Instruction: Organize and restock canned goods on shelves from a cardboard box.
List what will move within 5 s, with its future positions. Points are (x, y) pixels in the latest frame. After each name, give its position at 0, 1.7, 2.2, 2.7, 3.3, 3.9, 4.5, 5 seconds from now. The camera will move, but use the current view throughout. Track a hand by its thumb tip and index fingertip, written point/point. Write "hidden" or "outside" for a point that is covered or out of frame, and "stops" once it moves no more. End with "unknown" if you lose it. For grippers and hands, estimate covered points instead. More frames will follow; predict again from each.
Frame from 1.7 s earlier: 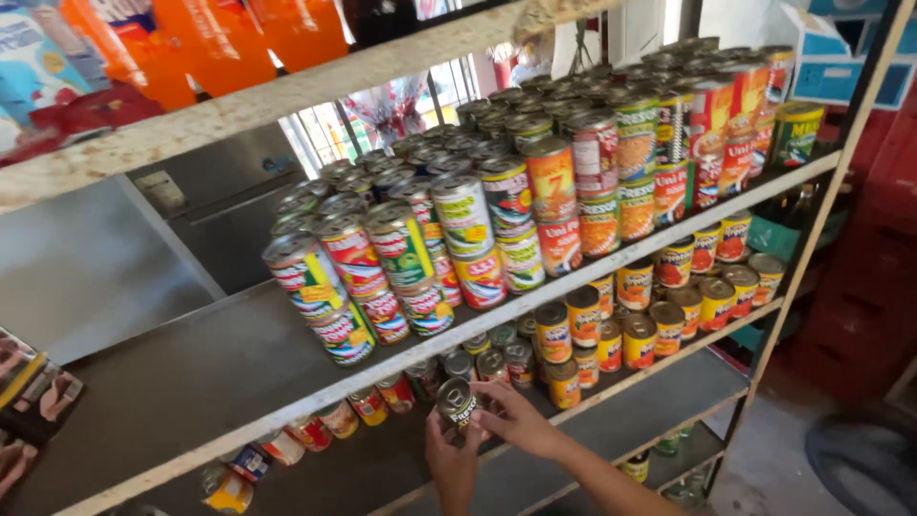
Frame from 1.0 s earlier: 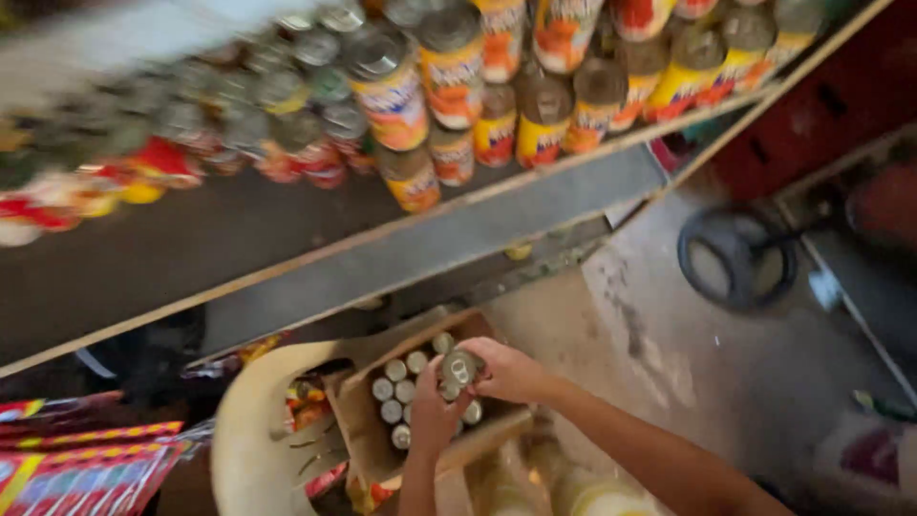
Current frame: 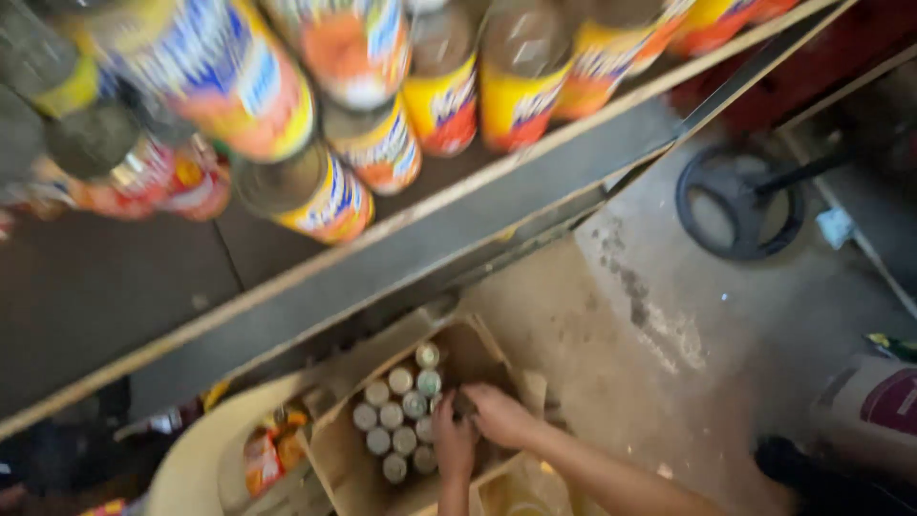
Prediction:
small silver-topped can: hidden (323, 387) (453, 463) (460, 387) hidden hidden hidden hidden
red-orange and white can: hidden hidden hidden hidden outside outside (104, 336) (261, 451)
right hand: (474, 410)/(464, 391) (378, 408)/(365, 350) (475, 469)/(464, 434) (472, 399)/(462, 371) (413, 435)/(402, 403) outside (103, 426)/(25, 392) outside

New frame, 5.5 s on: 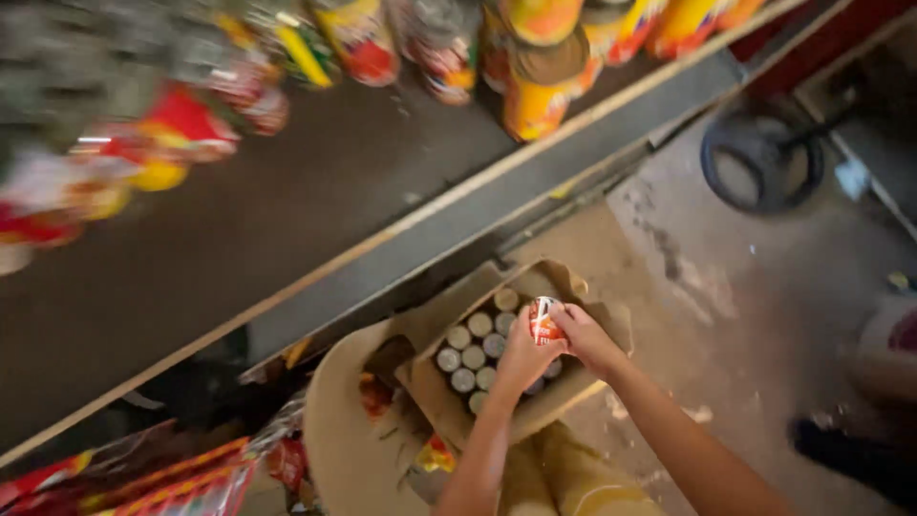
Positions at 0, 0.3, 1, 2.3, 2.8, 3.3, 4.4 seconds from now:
red-orange and white can: (545, 321) (543, 306) (525, 304) stops
red-label pull-tab can: (444, 54) (444, 54) (444, 54) (445, 136) (506, 262) (560, 344) hidden
left hand: (564, 338)/(539, 303) (559, 315)/(544, 293) (517, 303)/(506, 284) (453, 198)/(406, 150) (514, 350)/(485, 290) (567, 365)/(553, 327) (500, 348)/(477, 310)
right hand: (555, 303)/(542, 307) (543, 304)/(547, 291) (518, 304)/(509, 291) (454, 200)/(460, 149) (538, 326)/(538, 273) (576, 360)/(569, 325) (491, 355)/(478, 301)

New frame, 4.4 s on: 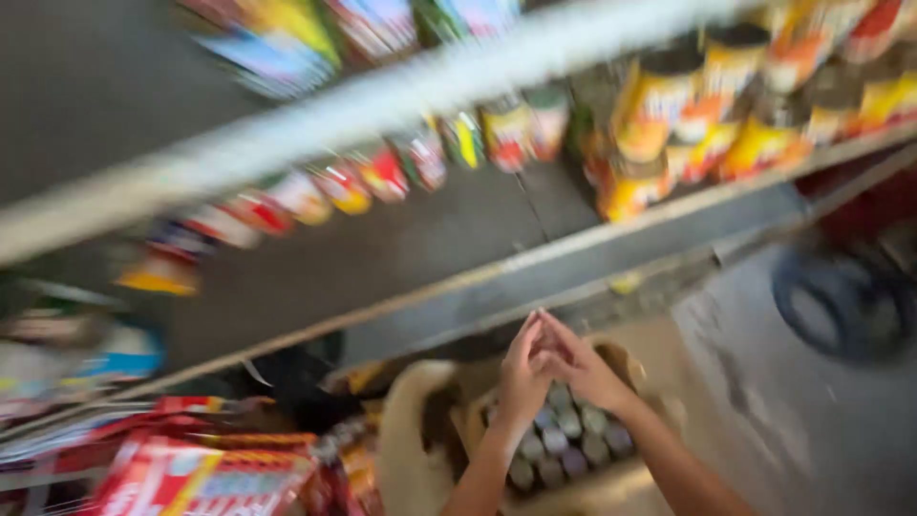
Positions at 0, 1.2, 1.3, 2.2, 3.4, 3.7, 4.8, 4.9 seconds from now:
yellow and red small can: (506, 133) (498, 226) (503, 240) (623, 362) hidden hidden hidden hidden
green Young's Town sardine can: outside outside outside outside outside outside (392, 218) (384, 262)
left hand: (554, 355)/(540, 318) (499, 229)/(483, 191) (504, 242)/(489, 206) (608, 390)/(611, 356) (564, 377)/(563, 348) (556, 355)/(542, 290) (374, 390)/(269, 305) (355, 391)/(288, 335)
right hand: (545, 358)/(541, 314) (506, 231)/(521, 204) (513, 245)/(536, 205) (608, 390)/(615, 358) (569, 389)/(564, 361) (556, 343)/(543, 299) (370, 339)/(412, 257) (352, 362)/(390, 299)

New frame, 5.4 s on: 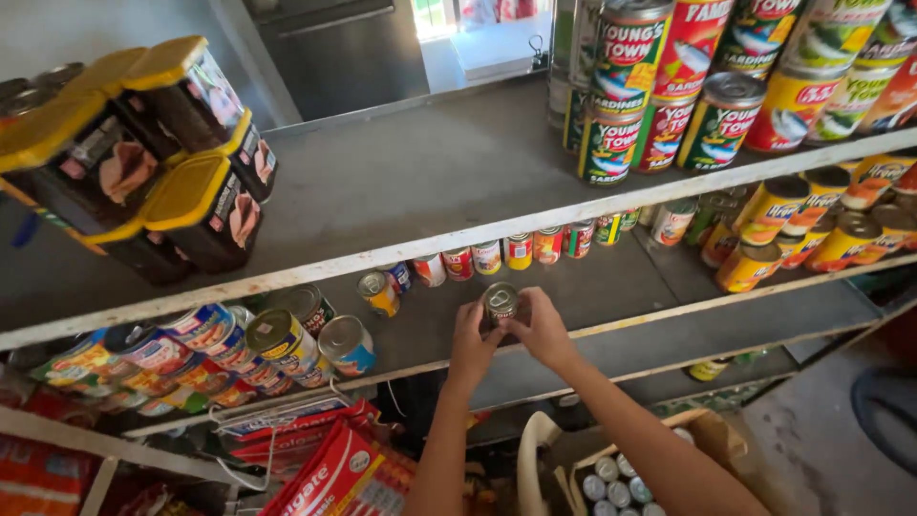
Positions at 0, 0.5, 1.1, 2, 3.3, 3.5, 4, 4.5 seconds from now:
green Young's Town sardine can: (500, 308) (455, 286) (432, 288) hidden (429, 264) stops
green and yellow Young's Town sardine can: (628, 54) (628, 54) (628, 54) (637, 59) (432, 286) (432, 287) hidden hidden
red Family sardine can: (693, 46) (693, 46) (693, 46) (693, 46) (693, 46) (693, 46) (693, 46) (705, 15)
left hand: (504, 328)/(486, 295) (461, 306)/(441, 284) (442, 310)/(429, 305) (589, 101)/(581, 75) (437, 307)/(421, 277) (435, 309)/(416, 281) (571, 269)/(565, 241) (683, 63)/(653, 17)
right hand: (504, 321)/(518, 297) (474, 312)/(473, 290) (470, 330)/(462, 302) (679, 103)/(698, 43) (443, 305)/(448, 286) (444, 307)/(450, 291) (585, 274)/(582, 255) (766, 77)/(800, 15)

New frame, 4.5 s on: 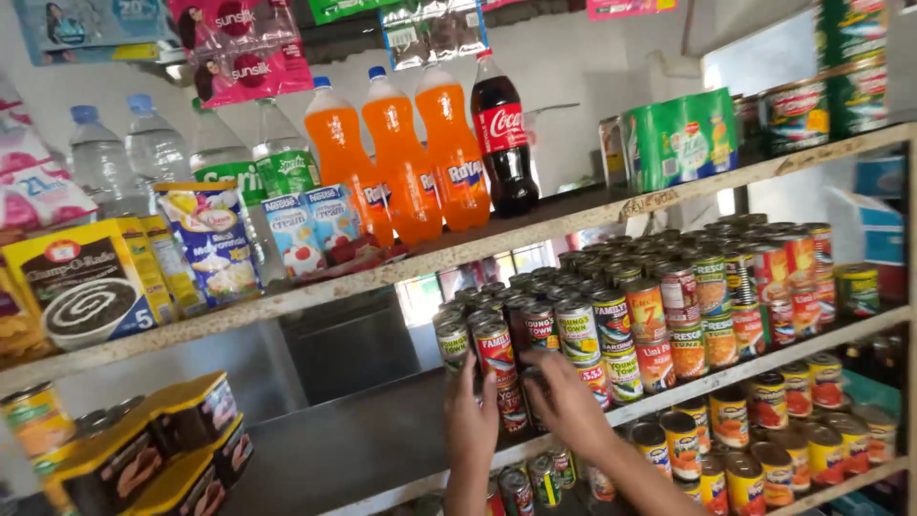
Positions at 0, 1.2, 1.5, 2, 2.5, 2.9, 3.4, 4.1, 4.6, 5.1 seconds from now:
red Family sardine can: (496, 353) outside outside outside outside stops
green Young's Town sardine can: (555, 395) (555, 395) (555, 395) (555, 395) (555, 395) (555, 395) (543, 400) (513, 412) outside outside
left hand: (491, 378)/(470, 354) outside outside outside outside (511, 508)/(505, 480) (548, 405)/(525, 379) (511, 430)/(490, 403) outside outside
right hand: (531, 387)/(530, 356) outside outside outside outside (517, 508)/(508, 498) (573, 406)/(566, 376) (534, 434)/(536, 391) outside outside

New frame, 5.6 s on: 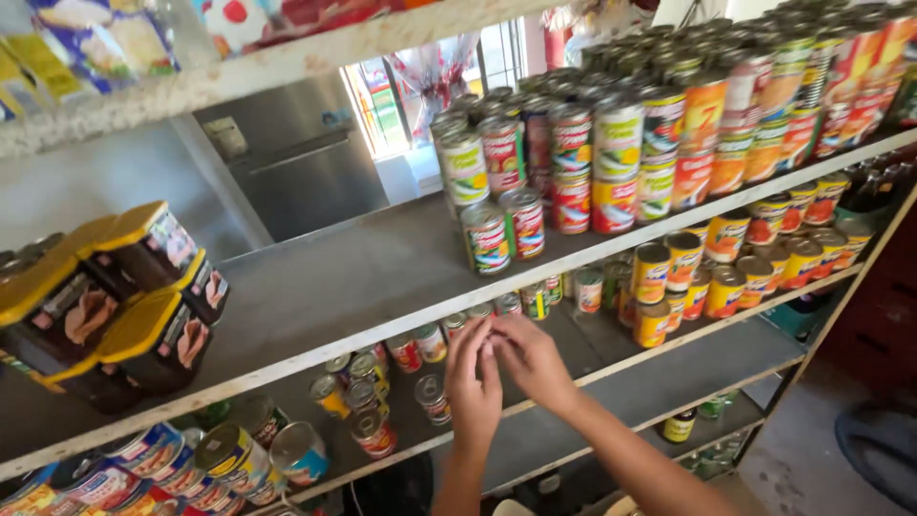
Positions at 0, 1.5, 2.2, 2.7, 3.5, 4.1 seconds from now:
red Young's Town sardine can: (524, 224) (512, 333) (423, 411) (396, 396) (388, 396) (388, 396)
green Young's Town sardine can: (486, 238) (486, 238) (486, 238) (486, 238) (486, 238) (484, 262)
left hand: (488, 347)/(484, 323) (524, 364)/(489, 333) (434, 424)/(409, 410) (415, 432)/(392, 408) (493, 351)/(478, 320) (495, 264)/(476, 252)
right hand: (495, 346)/(488, 324) (521, 364)/(532, 310) (439, 428)/(432, 389) (408, 415)/(420, 409) (500, 336)/(484, 317) (503, 273)/(497, 233)

